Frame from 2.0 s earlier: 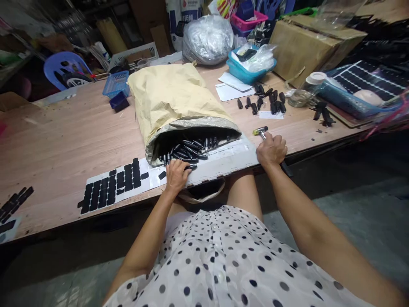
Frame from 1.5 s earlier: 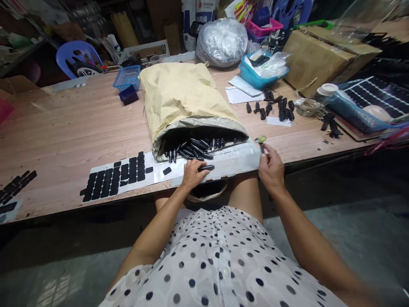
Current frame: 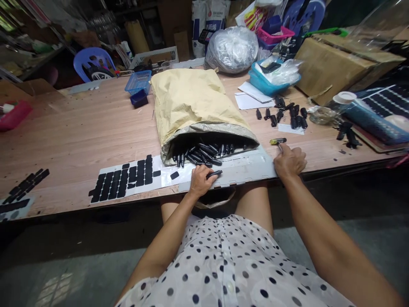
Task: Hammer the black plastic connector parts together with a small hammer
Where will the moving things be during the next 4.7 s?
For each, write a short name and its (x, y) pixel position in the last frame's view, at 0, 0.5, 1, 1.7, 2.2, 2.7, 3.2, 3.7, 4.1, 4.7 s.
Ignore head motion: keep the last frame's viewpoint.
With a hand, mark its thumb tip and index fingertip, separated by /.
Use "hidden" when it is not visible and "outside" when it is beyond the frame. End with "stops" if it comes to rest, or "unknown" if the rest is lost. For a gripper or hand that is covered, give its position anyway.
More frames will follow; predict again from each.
small hammer with yellow tip: (281, 147) (279, 146) (278, 147) (276, 146) (279, 146) (270, 154) (219, 179) (238, 169) (285, 150) (282, 148)
black plastic connector: hidden hidden hidden (190, 168) (208, 176) (215, 175) (215, 174) (216, 174) (215, 178) hidden
left hand: (214, 175)/(214, 173) (210, 203)/(212, 195) (176, 158)/(180, 160) (186, 170)/(187, 167) (205, 181)/(205, 176) (213, 178)/(213, 174) (215, 177)/(215, 175) (214, 178)/(214, 175) (214, 180)/(213, 178) (211, 193)/(214, 189)
right hand: (281, 152)/(277, 147) (278, 152)/(276, 146) (276, 151)/(275, 147) (274, 152)/(274, 146) (277, 153)/(276, 146) (268, 162)/(265, 152) (225, 184)/(217, 176) (242, 175)/(235, 166) (285, 156)/(282, 149) (279, 156)/(278, 149)

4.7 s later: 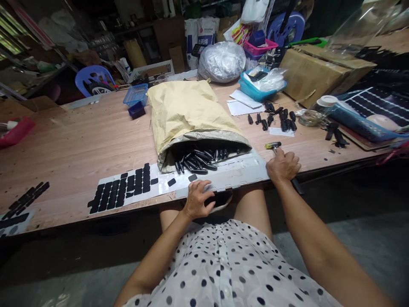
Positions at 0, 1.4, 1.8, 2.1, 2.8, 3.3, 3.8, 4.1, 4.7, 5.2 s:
small hammer with yellow tip: (275, 150) (219, 181) (221, 181) (217, 182) (217, 180) (268, 156) (265, 154) (266, 154) (264, 153) (262, 154)
black plastic connector: hidden (206, 180) (207, 181) (207, 179) (206, 181) (207, 180) (215, 203) hidden hidden hidden
black plastic connector: hidden hidden hidden hidden hidden hidden hidden hidden (174, 168) (204, 179)
left hand: (210, 199)/(212, 194) (208, 182)/(207, 178) (209, 183)/(208, 180) (209, 182)/(208, 179) (208, 182)/(207, 180) (207, 183)/(207, 180) (213, 204)/(214, 200) (211, 196)/(210, 195) (176, 169)/(175, 172) (204, 181)/(204, 179)
right hand: (274, 158)/(273, 151) (222, 186)/(217, 176) (222, 187)/(216, 177) (220, 187)/(212, 178) (222, 185)/(214, 177) (268, 162)/(265, 154) (265, 161)/(264, 154) stops

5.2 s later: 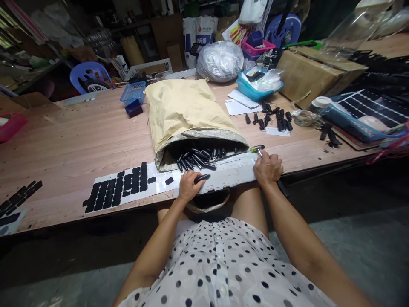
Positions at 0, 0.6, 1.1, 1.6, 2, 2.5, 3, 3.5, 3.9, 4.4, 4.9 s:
small hammer with yellow tip: (259, 153) (224, 175) (213, 179) (217, 178) (241, 165) (268, 149) stops
black plastic connector: hidden hidden hidden hidden hidden hidden hidden hidden (178, 169) (203, 176) (207, 176)
left hand: (202, 180)/(202, 178) (207, 180)/(206, 178) (208, 181)/(208, 178) (208, 181)/(209, 178) (207, 182)/(208, 178) (207, 184)/(207, 181) (210, 203)/(213, 199) (178, 165)/(178, 165) (179, 170)/(178, 170) (204, 180)/(204, 174) (208, 179)/(208, 176)
right hand: (260, 158)/(259, 153) (224, 180)/(220, 171) (217, 185)/(209, 176) (220, 184)/(212, 175) (242, 170)/(237, 159) (267, 156)/(265, 150) stops

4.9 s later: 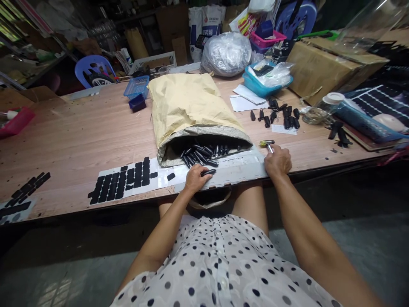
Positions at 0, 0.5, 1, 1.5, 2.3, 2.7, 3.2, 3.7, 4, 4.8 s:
small hammer with yellow tip: (270, 149) (219, 175) (222, 173) (274, 151) (272, 149) (271, 148) (270, 148) (270, 148) (272, 150) (216, 173)
black plastic connector: hidden hidden hidden hidden hidden hidden (176, 164) (204, 175) stops
left hand: (209, 175)/(210, 172) (212, 175)/(211, 172) (213, 175)/(212, 173) (211, 176)/(211, 174) (212, 198)/(216, 196) (188, 165)/(188, 167) (177, 169)/(175, 171) (202, 178)/(201, 176) (204, 177)/(205, 174) (209, 176)/(209, 174)
right hand: (269, 153)/(268, 147) (222, 180)/(215, 172) (224, 178)/(217, 170) (272, 158)/(270, 149) (269, 155)/(269, 148) (270, 155)/(269, 148) (268, 155)/(268, 149) (268, 155)/(268, 148) (269, 156)/(268, 148) (220, 179)/(212, 172)

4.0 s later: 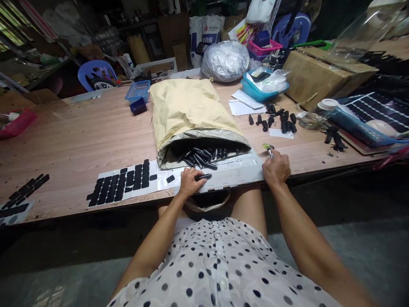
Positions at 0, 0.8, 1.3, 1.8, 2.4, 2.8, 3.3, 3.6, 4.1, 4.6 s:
small hammer with yellow tip: (270, 153) (215, 175) (255, 157) (266, 149) (265, 149) (266, 148) (270, 149) (271, 151) (272, 150) (268, 149)
left hand: (204, 179)/(204, 176) (208, 179)/(208, 176) (207, 179)/(207, 176) (207, 182)/(208, 180) (211, 200)/(211, 197) (208, 200)/(210, 201) (210, 202)/(212, 203) (211, 204)/(213, 205) (211, 201)/(213, 204) (208, 200)/(210, 202)
right hand: (268, 159)/(266, 151) (219, 181)/(211, 174) (254, 163)/(249, 154) (266, 154)/(264, 148) (264, 153)/(263, 148) (265, 153)/(266, 148) (267, 156)/(270, 149) (270, 156)/(272, 150) (270, 156)/(272, 149) (266, 155)/(268, 149)

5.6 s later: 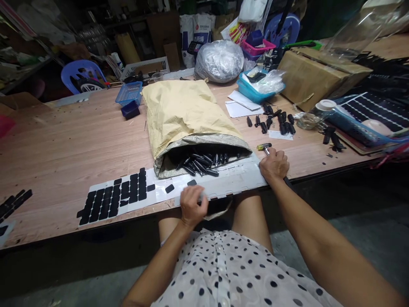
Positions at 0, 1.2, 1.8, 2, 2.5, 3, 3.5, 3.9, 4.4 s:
small hammer with yellow tip: (267, 151) (275, 151) (215, 185) (212, 187) (231, 175) (262, 152) stops
black plastic connector: hidden (205, 185) (205, 184) (204, 184) (205, 184) (203, 185) (215, 205) hidden hidden
left hand: (200, 193)/(203, 189) (205, 186)/(205, 182) (207, 186)/(207, 183) (207, 185)/(207, 183) (205, 186)/(206, 183) (203, 187)/(204, 183) (212, 205)/(214, 201) (207, 212)/(209, 206) (183, 173)/(190, 169)
right hand: (265, 157)/(266, 151) (273, 158)/(271, 150) (219, 192)/(210, 185) (217, 192)/(208, 185) (235, 180)/(228, 172) (263, 158)/(259, 152) (259, 156)/(258, 150) stops

